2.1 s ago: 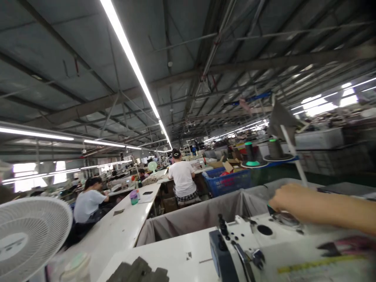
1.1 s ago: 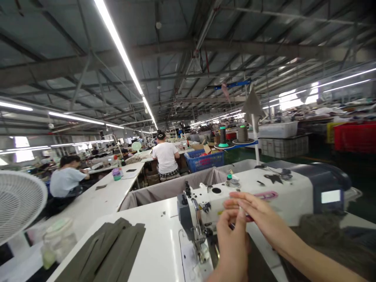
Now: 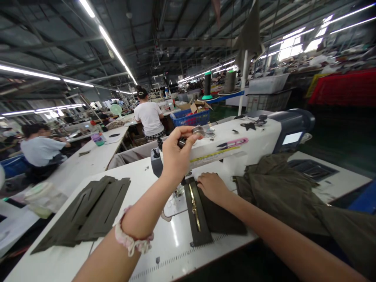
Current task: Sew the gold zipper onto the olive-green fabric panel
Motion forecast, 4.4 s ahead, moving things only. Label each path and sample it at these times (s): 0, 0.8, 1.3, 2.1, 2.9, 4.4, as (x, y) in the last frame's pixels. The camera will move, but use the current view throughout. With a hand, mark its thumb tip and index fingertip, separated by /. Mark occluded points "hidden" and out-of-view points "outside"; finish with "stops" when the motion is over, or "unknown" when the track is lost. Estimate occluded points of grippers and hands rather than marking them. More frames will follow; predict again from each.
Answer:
pink thread snips: (233, 143) (233, 143) (225, 145) (221, 132) (227, 143) (208, 155)
round metal bobbin: (197, 132) (200, 133) (198, 137) (196, 138) (189, 167) (133, 258)
dark metal bobbin case: (182, 143) (185, 144) (185, 148) (184, 150) (175, 176) (124, 258)
left hand: (198, 135)/(196, 132) (201, 137)/(197, 135) (200, 138)/(196, 138) (200, 138)/(193, 138) (192, 167)/(192, 172) (121, 261)/(143, 233)
right hand: (199, 183)/(200, 185) (227, 195)/(221, 187) (232, 148)/(232, 145) (221, 132)/(220, 130) (220, 152)/(220, 138) (132, 261)/(143, 256)

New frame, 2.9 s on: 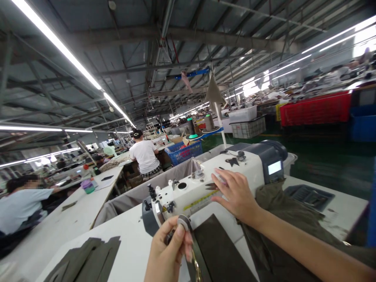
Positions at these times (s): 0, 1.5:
pink thread snips: (217, 186) (200, 206)
round metal bobbin: (183, 222) outside
dark metal bobbin case: (169, 237) outside
left hand: (185, 224)/(187, 228) outside
right hand: (213, 196)/(210, 181) outside

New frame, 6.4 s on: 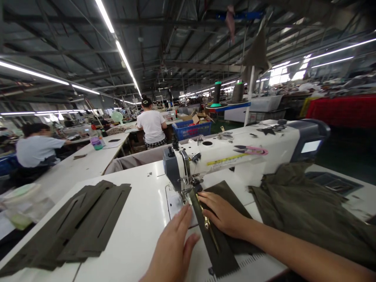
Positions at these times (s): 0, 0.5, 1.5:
olive-green fabric panel with gold zipper: (222, 227) (221, 219) (215, 222)
right hand: (204, 212)/(198, 199) (202, 221)/(196, 202) (196, 222)/(189, 205)

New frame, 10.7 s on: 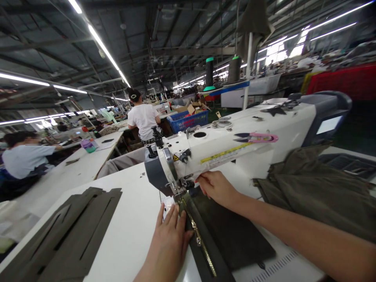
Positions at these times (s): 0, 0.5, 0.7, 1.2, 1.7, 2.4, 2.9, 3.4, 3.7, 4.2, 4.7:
olive-green fabric panel with gold zipper: (223, 233) (226, 237) (225, 237) (218, 232) (221, 232) (219, 235) (209, 222) (215, 236) (215, 235) (215, 231) (210, 224)
left hand: (190, 230)/(187, 213) (192, 235)/(188, 215) (193, 233)/(188, 215) (192, 233)/(188, 214) (187, 231)/(188, 214) (178, 240)/(188, 227) (191, 251)/(196, 246) (180, 252)/(189, 226) (179, 252)/(193, 227) (181, 246)/(191, 226) (186, 240)/(192, 228)
right hand: (197, 178)/(199, 189) (198, 178)/(198, 188) (197, 179)/(199, 190) (194, 221)/(184, 209) outside/(212, 274) outside (199, 250)/(204, 260) (194, 227)/(186, 209) (193, 225)/(186, 208) (193, 221)/(185, 206) (195, 241)/(186, 224)

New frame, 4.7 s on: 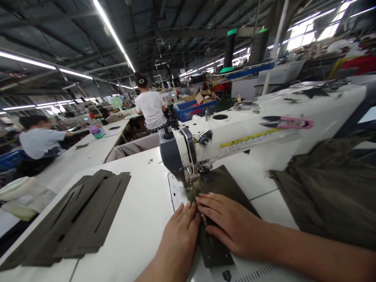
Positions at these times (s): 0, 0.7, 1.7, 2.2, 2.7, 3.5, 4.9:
olive-green fabric panel with gold zipper: (222, 210) (222, 207) (222, 207) (216, 201) (214, 197) (215, 194) (212, 186)
left hand: (196, 223)/(202, 212) (199, 231)/(205, 227) (201, 227)/(204, 224) (196, 214)/(200, 213) (192, 208)/(198, 207) (192, 208)/(199, 206) (191, 211)/(197, 208)
right hand: (206, 225)/(196, 208) (210, 218)/(197, 207) (207, 208)/(196, 199) (204, 196)/(194, 193) (200, 187)/(196, 193) (195, 181)/(200, 186) (202, 216)/(200, 213)

